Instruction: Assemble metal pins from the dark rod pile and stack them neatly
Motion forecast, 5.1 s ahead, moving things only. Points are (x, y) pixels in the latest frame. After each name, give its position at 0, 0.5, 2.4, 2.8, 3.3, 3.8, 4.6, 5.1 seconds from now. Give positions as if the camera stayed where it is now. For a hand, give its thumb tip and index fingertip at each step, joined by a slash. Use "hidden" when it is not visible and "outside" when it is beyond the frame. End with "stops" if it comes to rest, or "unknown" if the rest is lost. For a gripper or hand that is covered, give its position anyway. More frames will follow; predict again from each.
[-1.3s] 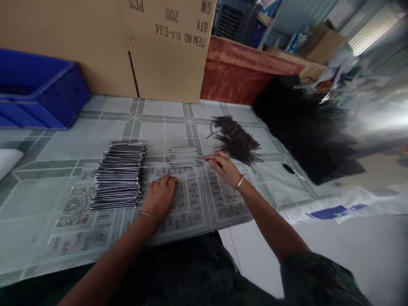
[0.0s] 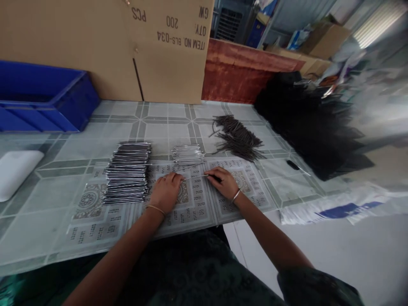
thin black sleeve: hidden hidden hidden hidden hidden hidden (227, 150) (254, 127)
right hand: (209, 177)/(204, 174) (209, 177)/(205, 174) (149, 157)/(155, 139) (222, 158)/(216, 151) (219, 150)/(216, 148) (215, 155)/(212, 154) (227, 149)/(225, 147) (250, 124)/(250, 123)

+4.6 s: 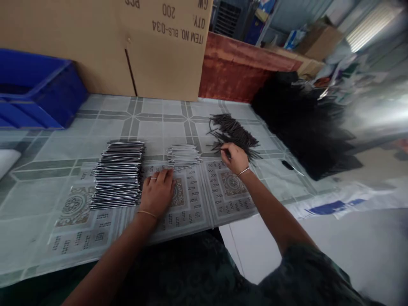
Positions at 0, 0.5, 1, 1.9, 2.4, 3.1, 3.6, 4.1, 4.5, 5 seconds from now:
thin black sleeve: (224, 151) (252, 128) (212, 173) (209, 174) (195, 182) hidden hidden hidden hidden hidden
left hand: (174, 182)/(174, 172) (173, 176)/(171, 175) (175, 177)/(176, 176) (177, 179)/(177, 177) (182, 181)/(182, 177) (70, 160)/(79, 151) (93, 161)/(99, 149) (95, 159)/(93, 148) (91, 165)/(78, 148) (174, 185)/(175, 172)
right hand: (224, 150)/(222, 148) (248, 125)/(248, 124) (206, 174)/(203, 173) (204, 174)/(201, 172) (189, 183)/(187, 180) (108, 165)/(103, 163) (116, 155)/(135, 142) (120, 188)/(120, 162) (159, 172)/(162, 149) (222, 169)/(220, 160)

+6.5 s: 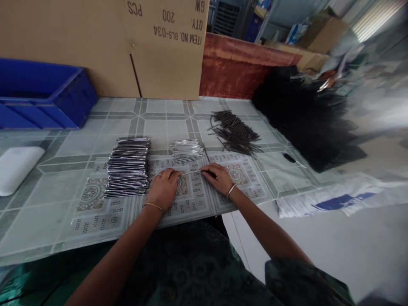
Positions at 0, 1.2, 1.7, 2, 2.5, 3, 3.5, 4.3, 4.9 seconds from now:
thin black sleeve: (209, 173) (198, 177) (149, 163) (117, 161) hidden hidden hidden hidden hidden
left hand: (177, 179)/(180, 174) (182, 180)/(186, 175) (139, 177)/(120, 158) (141, 193)/(99, 170) (141, 191)/(106, 167) (102, 162)/(92, 151) (107, 157)/(115, 152) (107, 154)/(116, 151) (95, 153)/(107, 151)
right hand: (204, 172)/(200, 171) (196, 178)/(192, 175) (140, 165)/(140, 165) (108, 162)/(112, 160) (125, 163)/(119, 149) (163, 165)/(166, 147) (120, 174)/(133, 150) (126, 161)/(146, 142) (162, 148)/(174, 130)

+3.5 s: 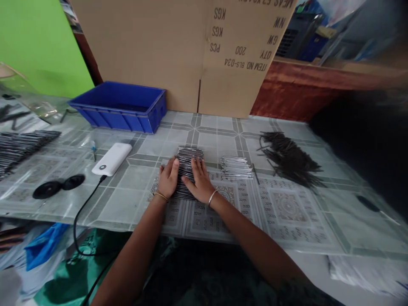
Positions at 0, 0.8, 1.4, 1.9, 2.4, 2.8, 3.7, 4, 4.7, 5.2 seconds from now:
thin black sleeve: (256, 174) (256, 174) (256, 174) (256, 174) (256, 174) (257, 169) (268, 189) (266, 189) (263, 189) (246, 189)
left hand: (177, 161)/(178, 157) (177, 159)/(180, 156) (170, 157)/(173, 155) (176, 158)/(179, 156) (177, 160)/(178, 155) (212, 175)/(212, 165) (233, 186)/(229, 184) (231, 186)/(228, 185) (231, 186)/(229, 185) (235, 185)/(233, 179)
right hand: (183, 177)/(193, 158) (188, 167)/(202, 153) (224, 163)/(234, 147) (186, 175)/(199, 157) (196, 172)/(208, 155) (258, 169)/(258, 163) (265, 189)/(259, 185) (262, 189)/(258, 185) (257, 187)/(254, 185) (239, 190)/(238, 187)

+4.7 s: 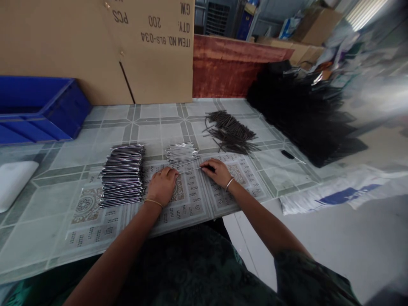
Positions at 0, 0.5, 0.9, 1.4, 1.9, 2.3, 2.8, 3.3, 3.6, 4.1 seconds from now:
thin black sleeve: (208, 168) (192, 173) (162, 170) (116, 171) hidden hidden hidden hidden hidden hidden
thin metal pin: (187, 172) (179, 174) (143, 171) hidden hidden hidden hidden hidden hidden hidden
thin black sleeve: hidden hidden hidden hidden hidden (216, 139) (222, 154) (211, 171) (210, 173) (208, 173)
thin metal pin: hidden hidden hidden hidden hidden hidden (181, 165) (185, 175) stops
left hand: (177, 175)/(177, 175) (178, 173)/(177, 168) (133, 172)/(135, 165) (96, 178)/(101, 168) (169, 178)/(171, 167) (153, 194)/(154, 181) (173, 172)/(172, 170) (175, 180)/(174, 180) stops
right hand: (202, 169)/(200, 167) (186, 177)/(185, 174) (154, 172)/(152, 172) (114, 176)/(113, 170) (216, 147)/(214, 144) (215, 144)/(215, 139) (219, 153)/(215, 150) (207, 171)/(202, 167) (205, 173)/(200, 170) (203, 173)/(198, 170)

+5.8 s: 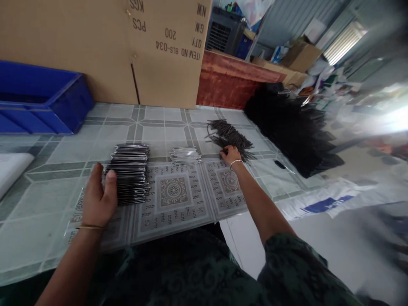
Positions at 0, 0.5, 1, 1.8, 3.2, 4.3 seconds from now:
thin black sleeve: hidden hidden hidden (229, 162) (213, 175) (212, 171)
thin metal pin: hidden hidden hidden (216, 164) (197, 171) (193, 172)
left hand: (117, 175)/(106, 161) (182, 176)/(183, 169) (181, 168)/(181, 166) (212, 174)/(212, 162) (192, 180)/(191, 172) (183, 177)/(183, 176)

